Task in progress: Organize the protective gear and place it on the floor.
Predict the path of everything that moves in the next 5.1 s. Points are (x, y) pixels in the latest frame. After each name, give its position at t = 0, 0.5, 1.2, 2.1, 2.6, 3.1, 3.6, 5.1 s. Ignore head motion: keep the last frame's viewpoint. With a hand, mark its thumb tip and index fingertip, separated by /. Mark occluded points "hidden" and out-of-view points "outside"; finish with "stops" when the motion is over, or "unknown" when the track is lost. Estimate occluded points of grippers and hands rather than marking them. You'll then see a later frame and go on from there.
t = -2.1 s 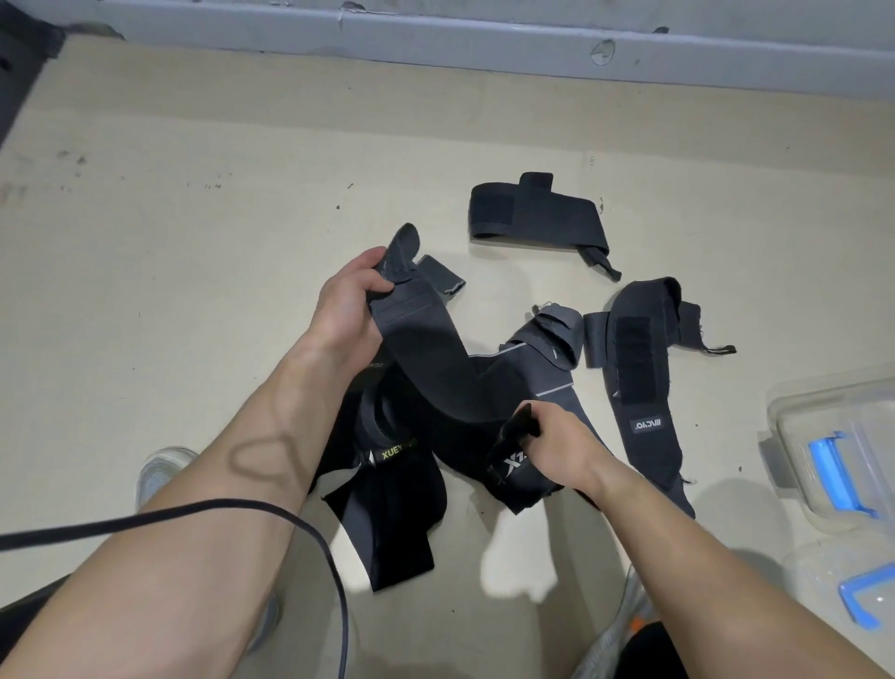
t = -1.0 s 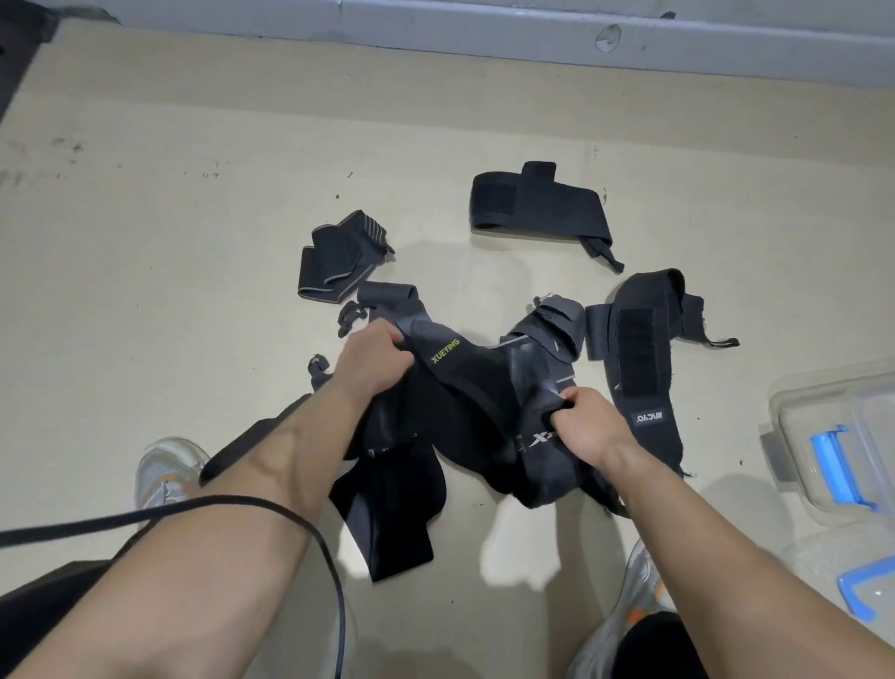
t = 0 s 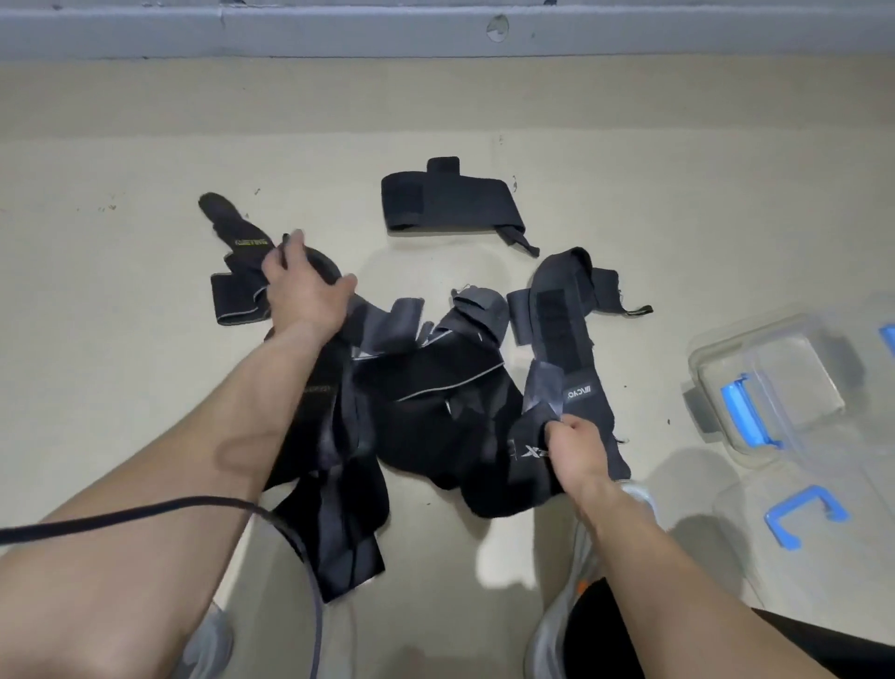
black XTEP wrist wrap: (531, 459) (519, 421) (453, 392) (444, 405) (443, 396) (424, 386) (421, 388) (464, 390)
black XUEYING wrist wrap: (301, 266) (271, 264) stops
dark gray INCYO wrist wrap: (475, 314) (481, 311) (408, 323) (414, 301) (390, 283) (372, 283) stops
dark gray INCYO wrist wrap: (562, 333) (562, 333) (562, 333) (562, 333) (562, 333) (562, 333) (562, 333) (558, 298)
left hand: (349, 276)/(304, 245) (474, 315)/(458, 314) (406, 321)/(414, 290) (394, 298)/(410, 285) (347, 233)/(325, 271) (293, 225)/(319, 247) (353, 251)/(355, 265) (459, 345)/(457, 344)
right hand: (552, 437)/(560, 436) (537, 393)/(549, 387) (458, 343)/(457, 335) (444, 346)/(406, 339) (456, 339)/(424, 330) (424, 332)/(404, 329) (443, 349)/(423, 342) (591, 343)/(610, 333)

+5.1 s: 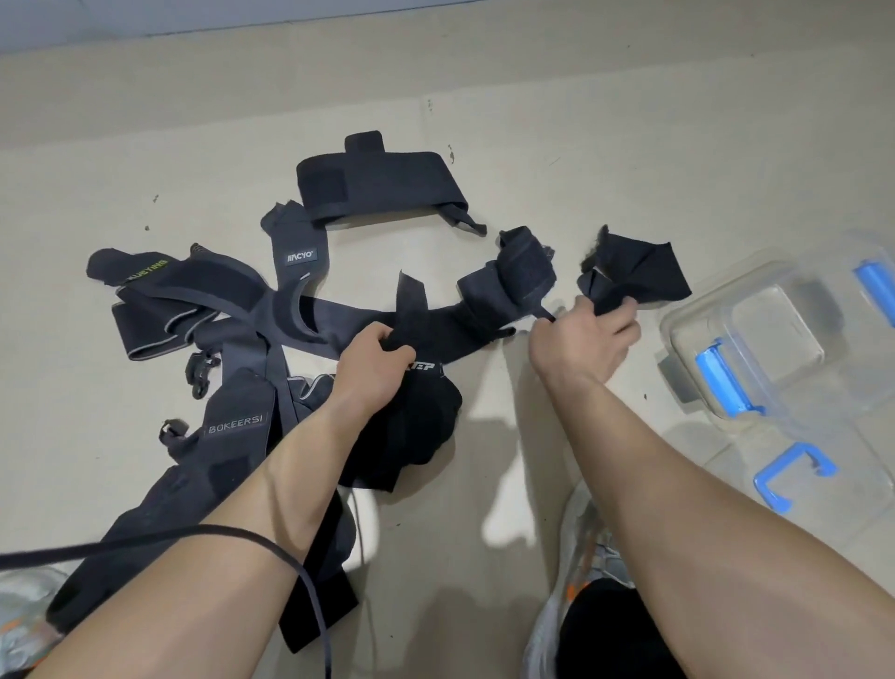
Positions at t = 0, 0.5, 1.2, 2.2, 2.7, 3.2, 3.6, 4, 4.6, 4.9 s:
black XTEP wrist wrap: (417, 399) (412, 378) (409, 410) (237, 381) hidden hidden hidden hidden hidden hidden
black XTEP wrist wrap: hidden (465, 328) (467, 377) (373, 354) hidden hidden hidden hidden hidden hidden
dark gray INCYO wrist wrap: (510, 280) (576, 269) hidden hidden hidden hidden hidden hidden hidden hidden
left hand: (405, 349)/(403, 348) (399, 332)/(405, 329) (397, 355)/(423, 358) (151, 248)/(222, 239) unknown
right hand: (552, 326)/(572, 311) (503, 278)/(516, 289) (482, 413)/(501, 403) (333, 319)/(383, 361) unknown

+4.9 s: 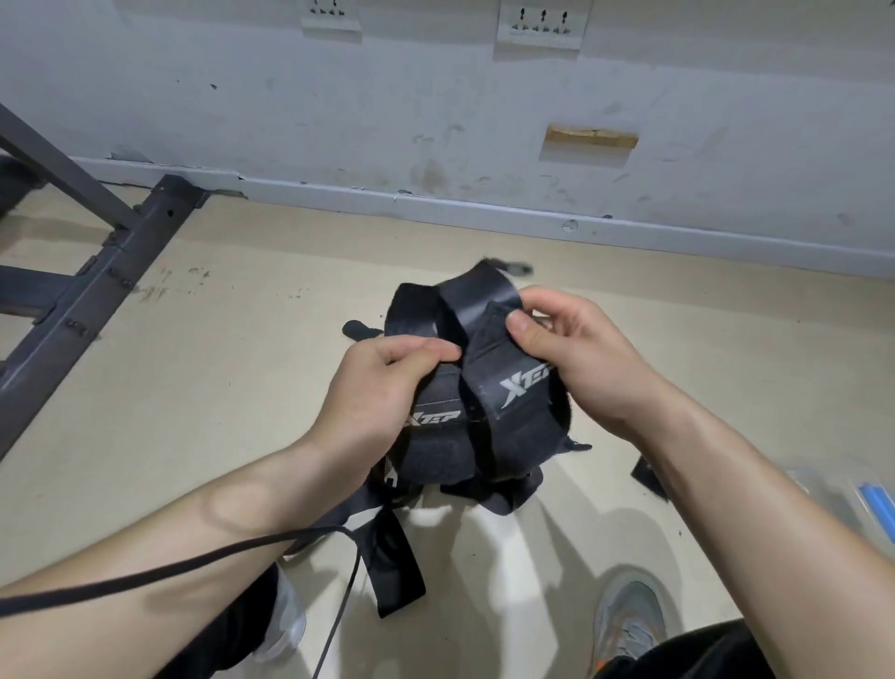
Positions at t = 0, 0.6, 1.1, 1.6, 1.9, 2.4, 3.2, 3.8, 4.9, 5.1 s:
black XTEP wrist wrap: (431, 434) (421, 380) (422, 385) (448, 396) (474, 404) (463, 375) (365, 344) (308, 434) (201, 449) (205, 460)
black XTEP wrist wrap: (520, 406) (543, 412) (490, 398) (494, 407) (484, 407) (469, 371) (372, 340) (315, 433) (201, 447) (204, 459)
left hand: (440, 347)/(462, 353) (400, 318)/(380, 266) (419, 302)/(447, 302) (447, 300)/(488, 309) (484, 326)/(491, 309) (465, 266)/(463, 261) (250, 223)/(218, 221) (219, 283)/(175, 276) (244, 481)/(224, 443) (253, 505)/(223, 448)
right hand: (502, 320)/(482, 319) (522, 306)/(513, 317) (482, 311)/(485, 309) (490, 321)/(509, 315) (487, 309)/(532, 327) (475, 319)/(470, 317) (450, 414)/(448, 429) (420, 506)/(428, 508) (233, 538)/(247, 503) (247, 554)/(264, 499)

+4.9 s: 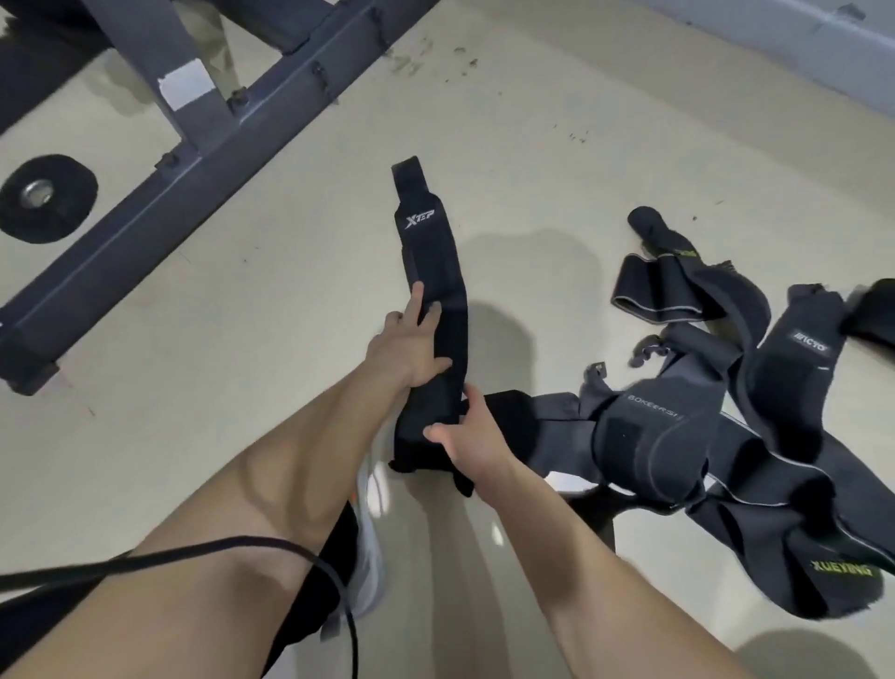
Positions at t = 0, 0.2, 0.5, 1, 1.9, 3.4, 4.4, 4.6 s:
black XTEP wrist wrap: (436, 308) (439, 327) (438, 331) (465, 328) stops
black XTEP wrist wrap: (436, 305) (439, 324) (438, 329) (467, 325) stops
gray BOKEERSI wrap: (646, 434) (646, 434) (646, 434) (649, 440) (894, 485) hidden (746, 495) (746, 495)
black XUEYING wrist wrap: (811, 567) (811, 567) (811, 567) (811, 567) (811, 567) (852, 530) (779, 617) (765, 593)
left hand: (447, 359)/(438, 300) (445, 392)/(434, 305) (425, 390)/(430, 305) (548, 471)/(541, 447) outside outside (663, 558)/(658, 525) (694, 584)/(671, 535)
right hand: (428, 432)/(447, 391) (445, 470)/(473, 403) (442, 508)/(444, 447) (635, 485)/(660, 444) outside outside outside/(875, 622) (869, 599)/(860, 597)

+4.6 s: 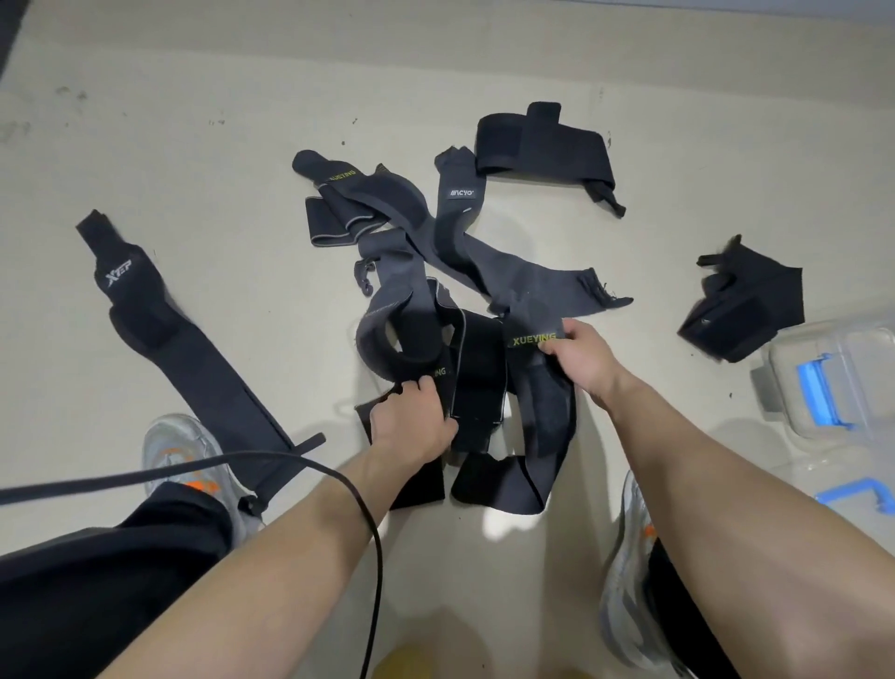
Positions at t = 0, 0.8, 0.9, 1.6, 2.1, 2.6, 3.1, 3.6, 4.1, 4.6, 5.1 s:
black XUEYING wrist wrap: (541, 385) (590, 188) (562, 200) (555, 74) (490, 163) (509, 199) (376, 135) (418, 217) (261, 155) (193, 312) (202, 304)
black XUEYING wrist wrap: (434, 381) (487, 228) (434, 211) (365, 147) (393, 133) (471, 202) (341, 147) (377, 238) (240, 168) (173, 323) (194, 308)
left hand: (449, 414)/(425, 392) (488, 125)/(529, 141) (438, 80)/(476, 60) outside outside outside outside outside outside (2, 155)/(16, 140) (103, 220)/(92, 213)
right hand: (543, 349)/(540, 351) (714, 46)/(575, 73) (641, 69)/(560, 69) outside outside outside (370, 92)/(344, 117) (367, 118)/(344, 161) (334, 314)/(316, 313) (265, 449)/(276, 464) (293, 387)/(288, 385)

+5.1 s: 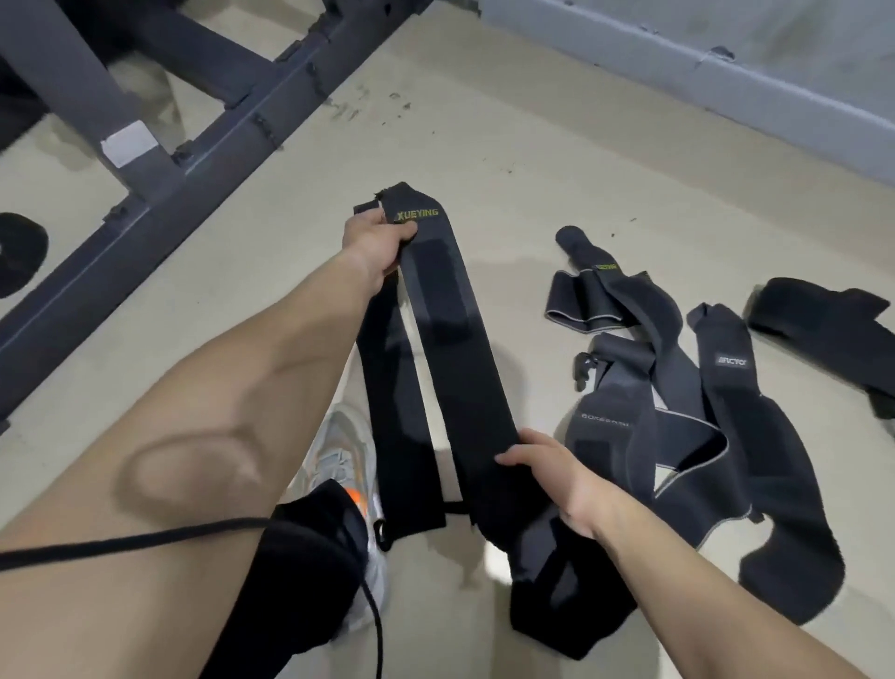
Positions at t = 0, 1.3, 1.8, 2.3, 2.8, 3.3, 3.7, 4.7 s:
black XUEYING wrist wrap: (640, 305) (626, 293) (670, 293) (867, 309) (688, 464) (565, 473) (578, 462) (580, 468)
black XUEYING wrist wrap: (450, 336) (449, 299) stops
black XUEYING wrist wrap: (447, 339) (447, 302) stops
black XUEYING wrist wrap: (566, 588) (566, 588) (566, 588) (566, 588) (566, 588) (605, 541) (620, 538) (589, 531)
left hand: (415, 230)/(412, 221) (593, 313)/(595, 297) (664, 259)/(655, 290) outside (765, 351)/(764, 327) (579, 464)/(596, 453) (634, 424)/(623, 428) (620, 441)/(615, 446)
right hand: (500, 460)/(490, 452) (648, 332)/(634, 322) (694, 367)/(698, 333) (854, 423)/(858, 376) (719, 677)/(687, 653) (640, 543)/(644, 550) (651, 545)/(666, 556) (604, 533)/(612, 547)

